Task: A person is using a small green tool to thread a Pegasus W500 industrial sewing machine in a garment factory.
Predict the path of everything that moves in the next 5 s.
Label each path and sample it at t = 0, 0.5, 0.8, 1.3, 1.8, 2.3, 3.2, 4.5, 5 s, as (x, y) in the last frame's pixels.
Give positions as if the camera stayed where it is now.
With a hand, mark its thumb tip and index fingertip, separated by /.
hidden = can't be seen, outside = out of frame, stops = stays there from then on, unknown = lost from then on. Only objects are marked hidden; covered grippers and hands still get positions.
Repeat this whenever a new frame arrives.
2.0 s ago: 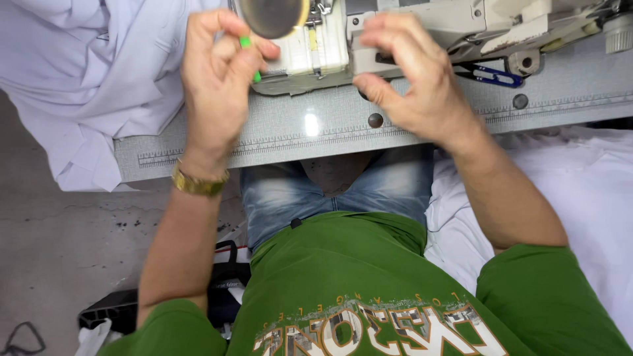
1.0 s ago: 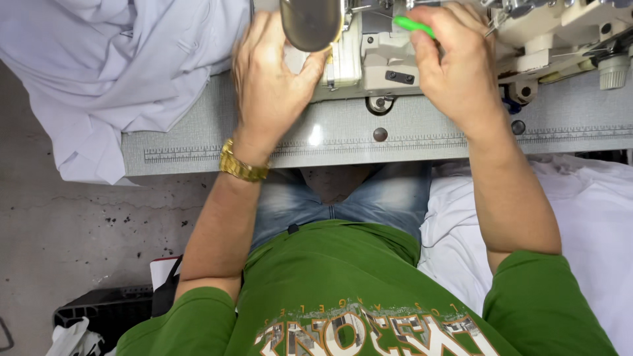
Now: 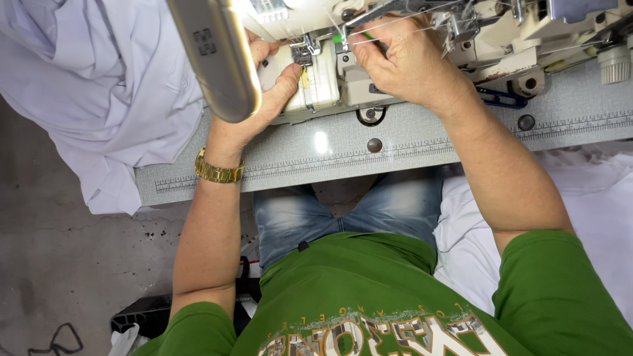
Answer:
left hand: (298, 72)/(279, 55) (304, 86)/(280, 65) (305, 84)/(274, 74) (297, 75)/(274, 69) (299, 78)/(279, 70) (299, 77)/(289, 60) (296, 77)/(286, 54) (299, 73)/(282, 68) (298, 75)/(282, 67)
right hand: (354, 41)/(387, 64) (349, 45)/(369, 68) (352, 40)/(384, 67) (353, 39)/(357, 51) (348, 40)/(343, 39) (349, 42)/(342, 36) (347, 41)/(371, 58) (353, 46)/(351, 42) (350, 47)/(350, 50)

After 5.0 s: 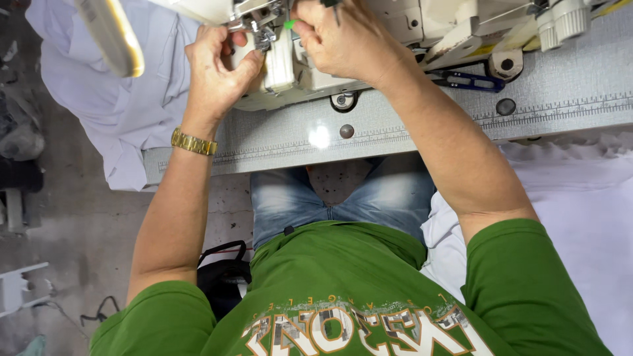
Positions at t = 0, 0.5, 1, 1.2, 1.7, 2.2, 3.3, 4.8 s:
right hand: (300, 30)/(303, 33) (294, 22)/(321, 36) (294, 26)/(323, 40) (289, 26)/(321, 45) (294, 31)/(312, 34) (288, 29)/(299, 38) (289, 25)/(288, 32) (338, 29)/(328, 40)

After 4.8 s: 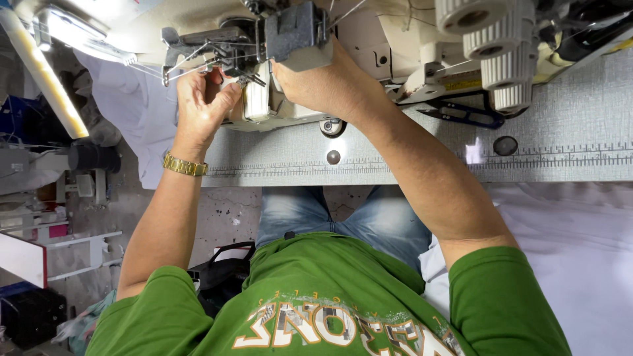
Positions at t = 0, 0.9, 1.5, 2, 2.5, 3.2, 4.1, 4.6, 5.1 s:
left hand: (237, 88)/(228, 90) (236, 89)/(215, 104) (238, 87)/(225, 101) (242, 87)/(232, 89) (242, 87)/(234, 82) (242, 87)/(234, 85) stops
right hand: (314, 59)/(308, 68) (287, 64)/(270, 54) (285, 62)/(276, 60) (277, 56)/(256, 39) (287, 65)/(262, 54) (289, 60)/(269, 49) (277, 62)/(265, 58) (294, 59)/(266, 49) (287, 60)/(263, 51)

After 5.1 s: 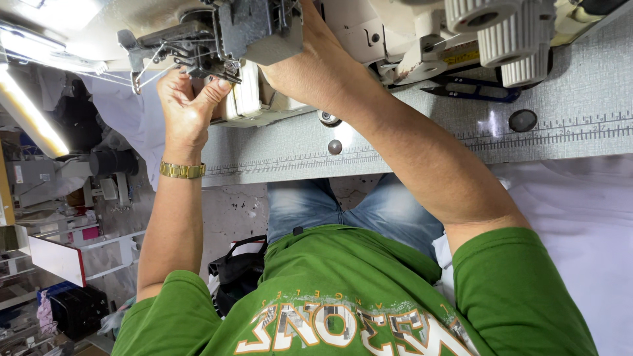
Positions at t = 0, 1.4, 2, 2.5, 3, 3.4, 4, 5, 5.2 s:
left hand: (232, 84)/(219, 83) (233, 86)/(218, 89) (232, 87)/(220, 71) (233, 86)/(222, 73) (232, 86)/(220, 73) (230, 88)/(209, 79) (224, 92)/(182, 79) (231, 83)/(216, 83) (230, 85)/(218, 87)
right hand: (273, 47)/(247, 40) (244, 41)/(234, 35) (252, 34)/(228, 33) (262, 51)/(252, 57) (272, 42)/(240, 30) (277, 45)/(252, 39) (274, 45)/(254, 43) (279, 56)/(274, 59) (292, 38)/(288, 46)

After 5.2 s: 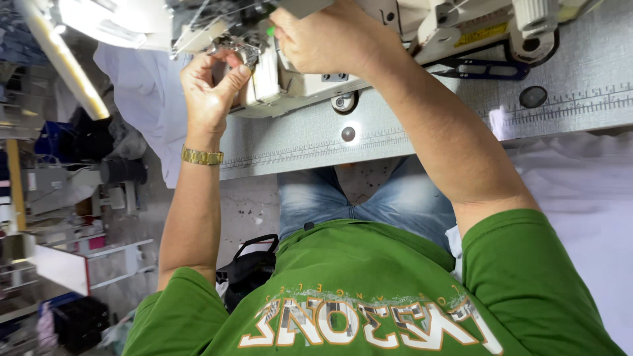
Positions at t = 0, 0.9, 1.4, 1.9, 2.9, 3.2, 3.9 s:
small green-handled threading tool: (271, 31) (285, 68) (279, 35) (276, 42) hidden hidden hidden
left hand: (250, 70)/(239, 72) (256, 95)/(254, 105) (214, 43)/(198, 23) (237, 32)/(235, 32) (243, 45)/(240, 39) (241, 43)/(244, 40) (227, 48)/(227, 45)
right hand: (310, 25)/(305, 34) (287, 84)/(276, 65) (285, 45)/(310, 61) (283, 47)/(292, 38) (303, 32)/(274, 7) (309, 34)/(278, 15) (295, 20)/(276, 15)

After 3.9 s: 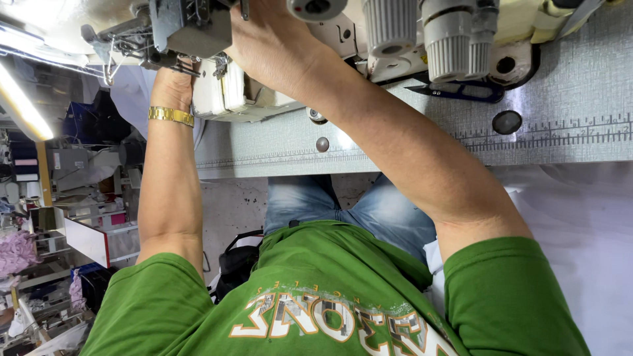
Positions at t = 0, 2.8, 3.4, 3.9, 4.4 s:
small green-handled threading tool: hidden hidden (224, 117) (212, 123) (225, 124)
left hand: (203, 44)/(203, 40) (214, 81)/(190, 54) (176, 94)/(171, 93) (175, 91)/(174, 89) (174, 88)/(167, 98)
right hand: (249, 20)/(228, 16) (243, 18)/(240, 10) (206, 108)/(204, 77) (215, 113)/(208, 121) (215, 106)/(215, 84)

